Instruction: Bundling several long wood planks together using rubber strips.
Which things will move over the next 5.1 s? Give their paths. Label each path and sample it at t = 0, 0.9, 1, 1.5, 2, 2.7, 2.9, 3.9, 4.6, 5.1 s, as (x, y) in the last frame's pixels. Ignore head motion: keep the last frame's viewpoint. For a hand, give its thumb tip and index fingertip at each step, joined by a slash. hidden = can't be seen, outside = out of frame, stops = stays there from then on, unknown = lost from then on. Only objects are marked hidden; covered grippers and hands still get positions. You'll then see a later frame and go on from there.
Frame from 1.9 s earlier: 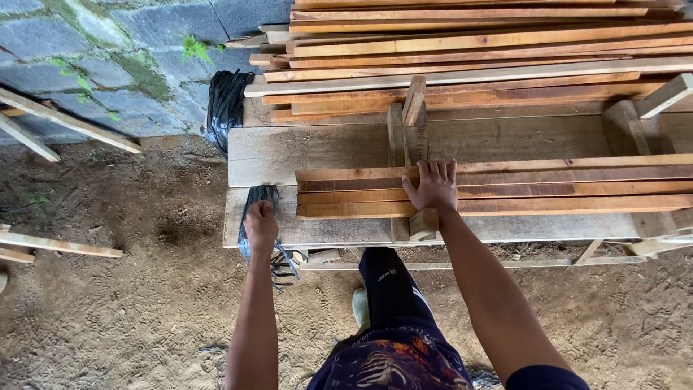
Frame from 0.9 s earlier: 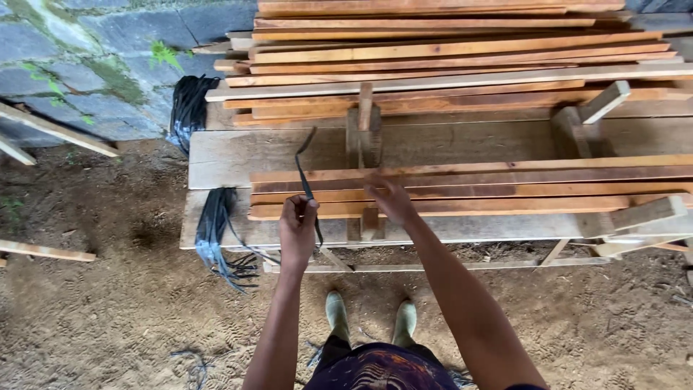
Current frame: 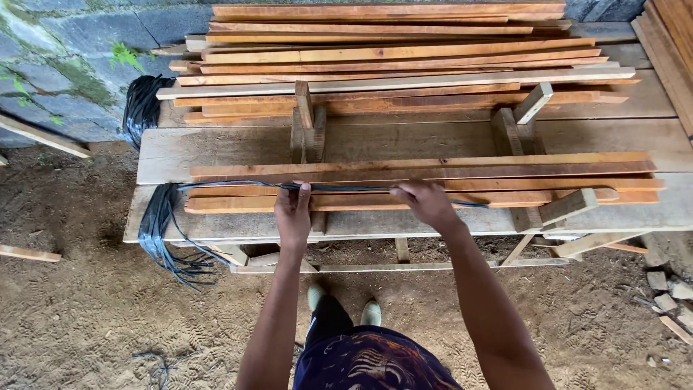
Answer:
black rubber strip: (344, 188) (388, 151) (383, 144) (367, 163) (366, 162) (363, 170) (365, 168) (351, 188) (360, 183) (354, 180)
left hand: (306, 186)/(307, 187) (377, 216)/(364, 173) (372, 222)/(363, 176) (359, 221)/(356, 179) (360, 242)/(373, 223) (367, 227)/(362, 229) (360, 230)/(358, 229) (350, 230)/(357, 230) (342, 221)/(355, 211) (346, 198)/(352, 195)
right hand: (393, 196)/(396, 192) (385, 152)/(386, 152) (380, 145)/(381, 144) (366, 161)/(368, 167) (363, 164)/(361, 164) (363, 164)/(361, 164) (362, 165)/(360, 160) (351, 188)/(350, 187) (355, 169)/(344, 171) (345, 173)/(340, 174)

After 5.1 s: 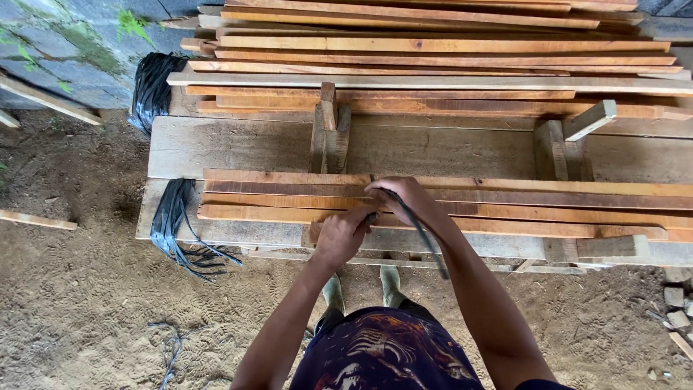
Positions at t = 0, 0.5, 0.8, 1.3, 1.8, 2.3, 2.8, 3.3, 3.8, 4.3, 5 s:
black rubber strip: (382, 200) (364, 198) (370, 186) (365, 188) (380, 177) (373, 180) (377, 180) (368, 193) (368, 186) (370, 182) (368, 188)
left hand: (371, 219)/(378, 216) (360, 172)/(367, 166) (372, 159)/(379, 151) (366, 153)/(373, 147) (378, 164)/(370, 171) (375, 170)/(374, 174) (376, 174)/(381, 183) (372, 173)/(377, 188) (368, 166)/(368, 174) (340, 168)/(345, 180) (358, 164)/(358, 174)
right hand: (373, 193)/(367, 191) (372, 190)/(379, 193) (378, 162)/(365, 165) (368, 188)/(373, 199) (381, 158)/(388, 172) (382, 164)/(375, 168) (383, 155)/(384, 164) (385, 176)/(380, 177) (377, 174)/(371, 166) (386, 166)/(387, 164) (369, 152)/(373, 153)

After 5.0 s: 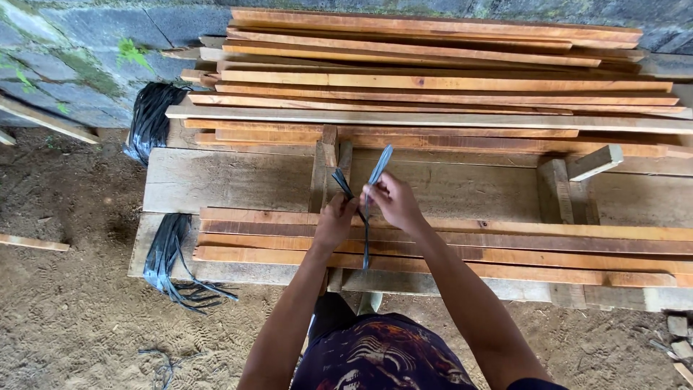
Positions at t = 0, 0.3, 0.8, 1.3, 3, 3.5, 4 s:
black rubber strip: (365, 224) (367, 225) (366, 223) (361, 223) (355, 223) (355, 237) (351, 227)
left hand: (355, 200)/(355, 208) (347, 202)/(348, 206) (349, 192)/(362, 203) (349, 207)/(354, 223) (340, 201)/(343, 221) (344, 214)/(344, 232) (331, 196)/(335, 218)
right hand: (367, 188)/(371, 189) (375, 178)/(378, 179) (382, 162)/(371, 170) (368, 169)/(367, 183) (364, 178)/(372, 184) (355, 214)/(357, 212) (351, 185)/(359, 191)

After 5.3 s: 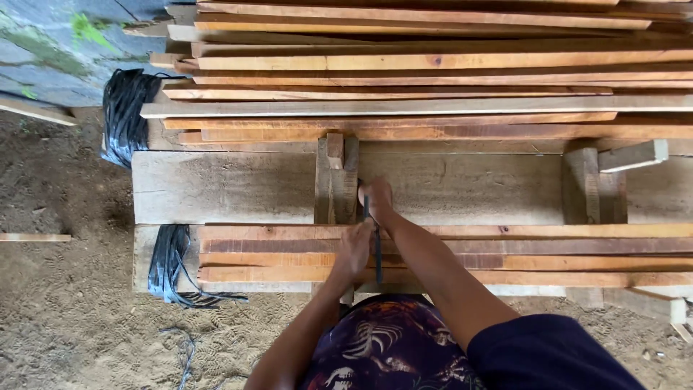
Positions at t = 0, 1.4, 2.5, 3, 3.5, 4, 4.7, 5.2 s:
left hand: (366, 220)/(368, 245) (360, 221)/(366, 247) (342, 186)/(350, 205) (349, 228)/(339, 220) (365, 215)/(361, 221) (372, 223)/(373, 224) (372, 227)/(371, 212) (378, 222)/(369, 219)
right hand: (364, 185)/(368, 192) (360, 184)/(363, 198) (370, 244)/(371, 236) (374, 241)/(372, 227) (374, 240)/(373, 232) (390, 229)/(381, 228) (377, 216)/(379, 244) (369, 221)/(374, 197)

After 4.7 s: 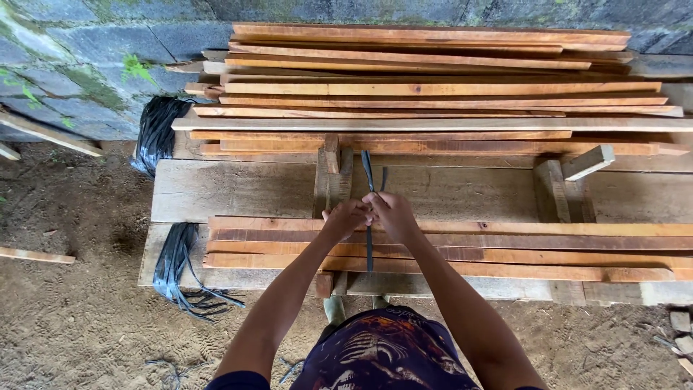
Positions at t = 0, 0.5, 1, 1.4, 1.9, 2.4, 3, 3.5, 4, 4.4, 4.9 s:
left hand: (368, 220)/(367, 209) (373, 215)/(365, 216) (373, 214)/(366, 216) (367, 225)/(366, 218) (366, 221)/(359, 217) (367, 222)/(363, 216) (371, 224)/(366, 221) (369, 223)/(365, 221) (363, 224)/(361, 229) (360, 226)/(353, 237) (360, 225)/(352, 236)
right hand: (370, 192)/(371, 218) (364, 204)/(369, 188) (372, 220)/(368, 209) (371, 221)/(368, 217) (372, 219)/(369, 216) (371, 216)/(371, 222) (369, 213)/(373, 219) (369, 214)/(372, 218) (364, 203)/(371, 203) (369, 200)/(369, 189) (365, 205)/(368, 203)

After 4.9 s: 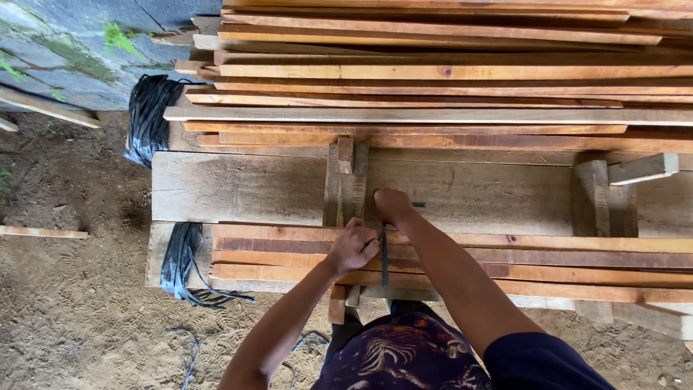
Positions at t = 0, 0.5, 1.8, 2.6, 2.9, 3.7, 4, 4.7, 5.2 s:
black rubber strip: (383, 238) (385, 240) (398, 232) stops
black rubber strip: hidden hidden hidden (209, 270) (209, 270) (209, 279) (211, 304) (347, 345) (416, 360)
left hand: (378, 237)/(370, 248) (374, 237)/(362, 255) (327, 237)/(315, 217) (297, 280)/(300, 261) (238, 264)/(228, 260) (202, 279)/(212, 276) (205, 306)/(218, 306) (340, 342)/(345, 333) (400, 351)/(406, 348)
right hand: (382, 203)/(385, 200) (394, 204)/(402, 210) (407, 227)/(416, 226) (393, 236)/(425, 212) (392, 237)/(425, 214) (389, 241)/(419, 218) (386, 253)/(416, 222) outside/(376, 369) (461, 387)/(455, 382)

